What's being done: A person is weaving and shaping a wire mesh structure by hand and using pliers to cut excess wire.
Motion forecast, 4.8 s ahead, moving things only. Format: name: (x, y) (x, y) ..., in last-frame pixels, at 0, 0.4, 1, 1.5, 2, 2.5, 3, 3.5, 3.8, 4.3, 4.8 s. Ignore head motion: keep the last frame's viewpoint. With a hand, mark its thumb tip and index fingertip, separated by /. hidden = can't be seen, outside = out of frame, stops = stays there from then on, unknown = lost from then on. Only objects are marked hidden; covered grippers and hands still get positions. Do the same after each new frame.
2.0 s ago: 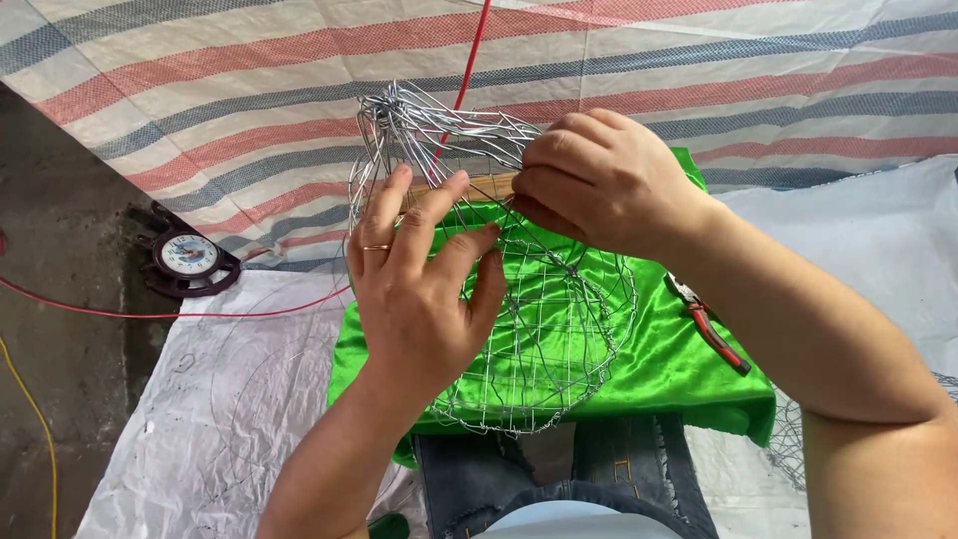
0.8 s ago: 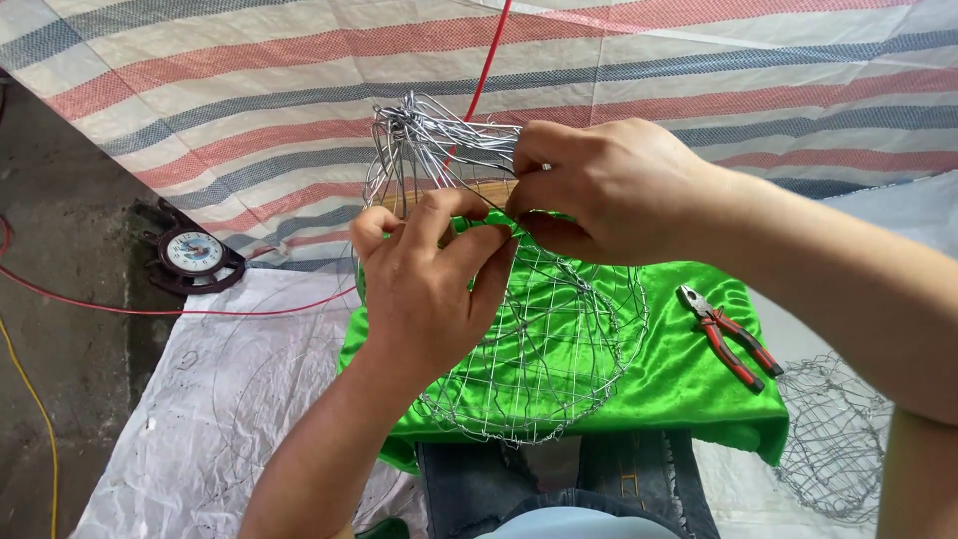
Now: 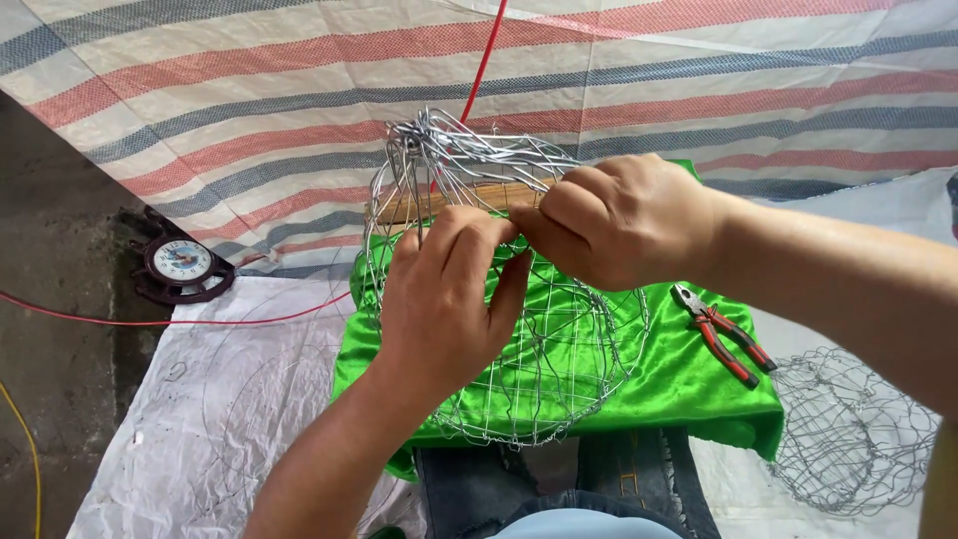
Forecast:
silver wire mesh basket: (501, 281) (508, 290) (505, 294) (503, 296) (504, 298) (500, 295) (512, 288) (530, 289) (536, 285) stops
red-handled pliers: (713, 326) (713, 326) (713, 326) (713, 326) (713, 326) (713, 326) (713, 326) (713, 326) (713, 326) (708, 320) (725, 308)
left hand: (520, 255)/(510, 221) (538, 252)/(504, 204) (530, 260)/(515, 255) (530, 256)/(510, 266) (534, 263)/(511, 244) (528, 268)/(510, 240) (530, 251)/(526, 222) (529, 253)/(526, 205) (544, 233)/(542, 223) (537, 239)/(530, 242) (526, 259)/(528, 250)
right hand: (530, 207)/(529, 208) (541, 242)/(541, 232) (560, 247)/(546, 242) (544, 232)/(534, 239) (549, 241)/(542, 235) (549, 235)/(534, 228) (552, 222)/(553, 210) (562, 223)/(556, 214) (554, 225)/(556, 210) (700, 348)/(727, 312) (728, 331)/(723, 330)

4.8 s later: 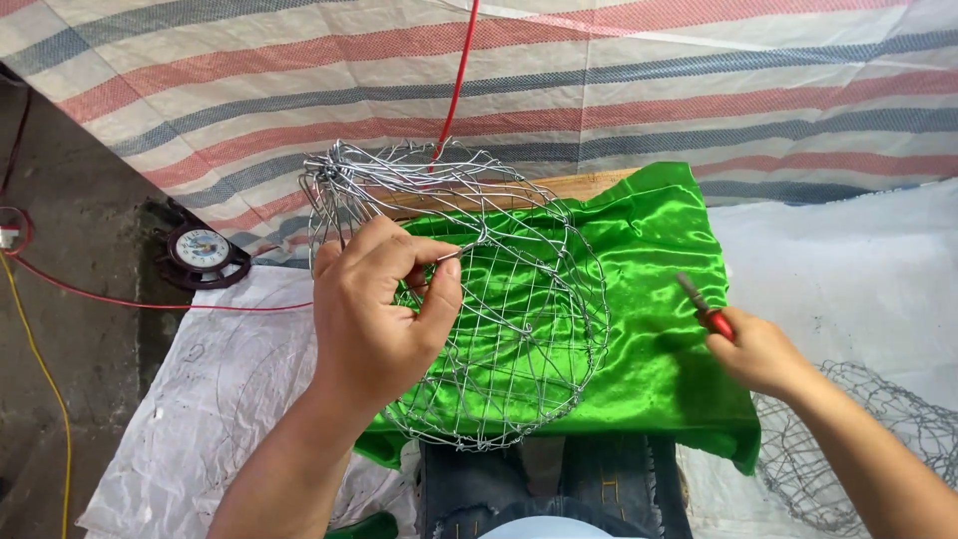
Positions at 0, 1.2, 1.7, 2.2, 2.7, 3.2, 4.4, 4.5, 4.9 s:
silver wire mesh basket: (464, 293) (452, 360) (463, 377) (459, 392) (456, 394) (438, 373) (442, 385) stops
red-handled pliers: (713, 317) (599, 497) outside outside outside outside (642, 438) (641, 434) (634, 432)
left hand: (453, 269)/(456, 260) (494, 433)/(500, 400) (522, 451)/(527, 426) (532, 473)/(532, 454) (530, 477)/(531, 468) (496, 423)/(483, 408) (517, 465)/(482, 469) (511, 466)/(475, 490) (513, 479)/(460, 508)
right hand: (718, 341)/(714, 339) outside/(567, 527) outside outside outside outside (645, 398)/(606, 338) (668, 379)/(605, 329) (681, 341)/(610, 306)

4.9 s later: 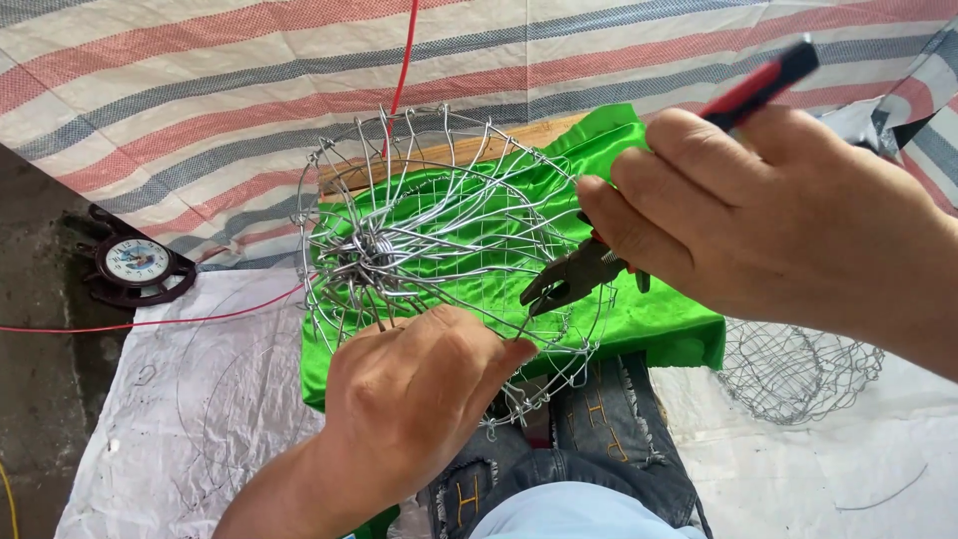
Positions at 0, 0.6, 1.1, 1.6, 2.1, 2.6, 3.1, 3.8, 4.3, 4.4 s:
silver wire mesh basket: (449, 262) (468, 258) (475, 245) (478, 248) (476, 217) (485, 207) (527, 215) (542, 209) (532, 208) (530, 203)
red-handled pliers: (636, 232) (701, 270) (640, 312) (637, 301) (657, 301) (671, 310) (690, 341) (711, 350) (669, 296) (664, 292)
left hand: (525, 338)/(483, 358) (520, 309)/(526, 283) (524, 293)/(538, 303) (514, 309)/(539, 297) (506, 294)/(546, 273) (514, 292)/(565, 274) (579, 310)/(623, 302) (575, 315)/(636, 306) (565, 291)/(599, 272) (556, 283)/(596, 267)
right hand: (656, 192)/(590, 168) (694, 312)/(675, 273) (642, 348)/(678, 377) (640, 339)/(690, 355) (675, 344)/(721, 357) (687, 349)/(708, 373) (722, 383)/(748, 406) (724, 391)/(737, 408) (680, 330)/(679, 295) (673, 328)/(671, 297)

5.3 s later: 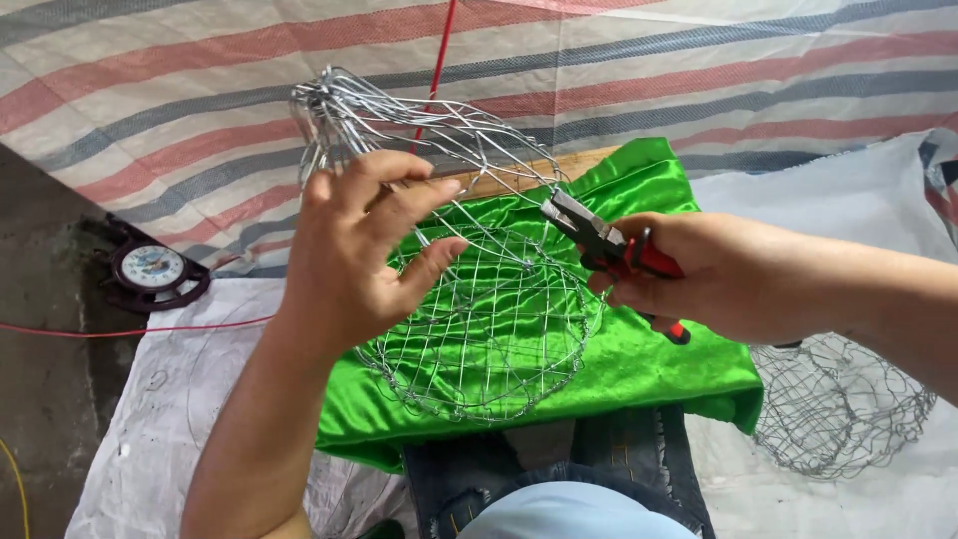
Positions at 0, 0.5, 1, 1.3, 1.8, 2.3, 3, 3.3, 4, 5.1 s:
silver wire mesh basket: (457, 255) (442, 251) (440, 258) (439, 255) (440, 253) (439, 255) (442, 259) (428, 262) (454, 258) (460, 255)
red-handled pliers: (621, 252) (563, 173) (521, 184) (530, 200) (596, 229) (570, 249) (555, 241) (647, 213) (719, 317) (702, 302)
left hand: (466, 238)/(448, 182) (461, 230)/(424, 195) (437, 228)/(434, 218) (441, 217)/(445, 210) (450, 229)/(452, 223) (453, 230)/(451, 221) (457, 237)/(453, 225) (316, 235)/(257, 170) (385, 207)/(334, 108) (265, 178)/(278, 103)
right hand: (619, 293)/(612, 292) (591, 169)/(549, 97) (540, 139)/(507, 107) (541, 181)/(537, 139) (580, 264)/(606, 269) (551, 282)/(565, 288) (552, 274)/(560, 265) (643, 257)/(632, 224) (715, 304)/(705, 289) (701, 287)/(698, 275)

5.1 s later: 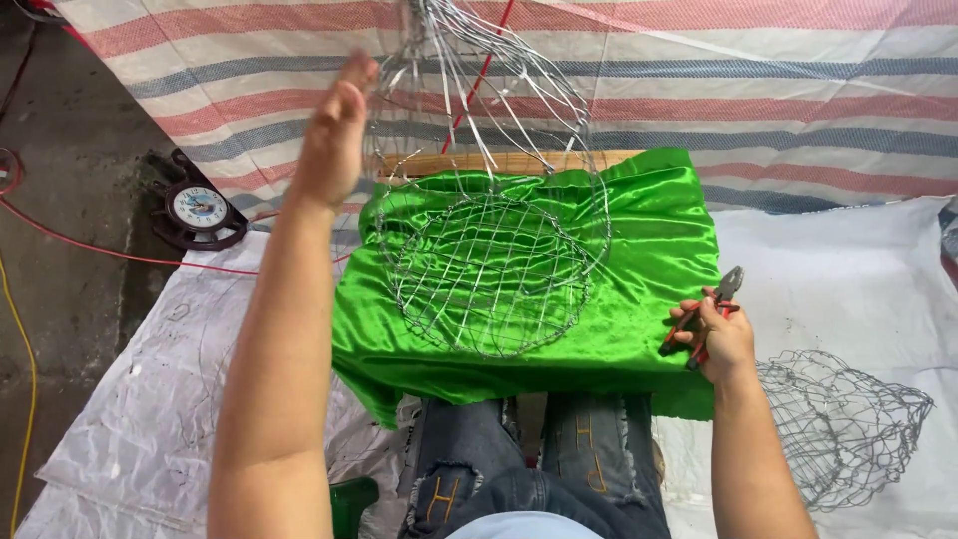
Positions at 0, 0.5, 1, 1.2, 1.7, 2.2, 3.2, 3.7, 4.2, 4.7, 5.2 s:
silver wire mesh basket: (488, 195) (475, 192) (471, 178) (476, 176) (475, 160) (471, 160) (466, 169) (465, 174) (463, 173) (476, 185) (468, 172)
red-handled pliers: (707, 314) (713, 246) outside outside outside outside (602, 135) (650, 265) (542, 163) stops
left hand: (347, 91)/(365, 46) (358, 87)/(374, 27) (439, 152)/(408, 5) (448, 157)/(408, 6) (392, 139)/(377, 23) (408, 141)/(404, 52) (433, 208)/(407, 159) (446, 250)/(432, 219) (499, 211)/(476, 174) (503, 208)/(506, 189) (496, 220)/(460, 200)
right hand: (708, 299)/(708, 290) (712, 263)/(718, 222) (503, 121)/(511, 61) (510, 130)/(520, 67) (587, 127)/(593, 77) (552, 138)/(533, 99) (632, 223)/(625, 168) (657, 301)/(675, 272) (547, 151)/(522, 136) (497, 149)/(510, 153) (509, 141)/(516, 120)

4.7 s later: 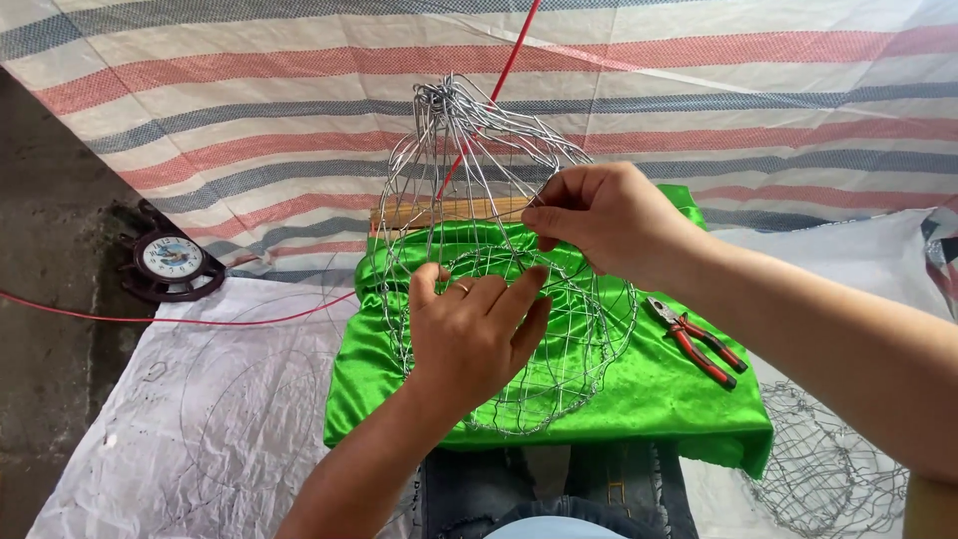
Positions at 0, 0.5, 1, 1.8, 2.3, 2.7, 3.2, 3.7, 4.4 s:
left hand: (540, 291)/(544, 271) (542, 315)/(497, 290) (504, 310)/(511, 282) (521, 310)/(523, 269) (538, 316)/(518, 278) (510, 322)/(536, 278) (502, 314)/(520, 279) (508, 313)/(516, 285) (505, 312)/(514, 286)
right hand: (527, 221)/(540, 224) (544, 218)/(553, 197) (533, 287)/(520, 244) (549, 276)/(534, 250) (505, 207)/(497, 181) (497, 193)/(495, 183) (500, 183)/(495, 155) (487, 154)/(488, 107) (494, 158)/(477, 53)

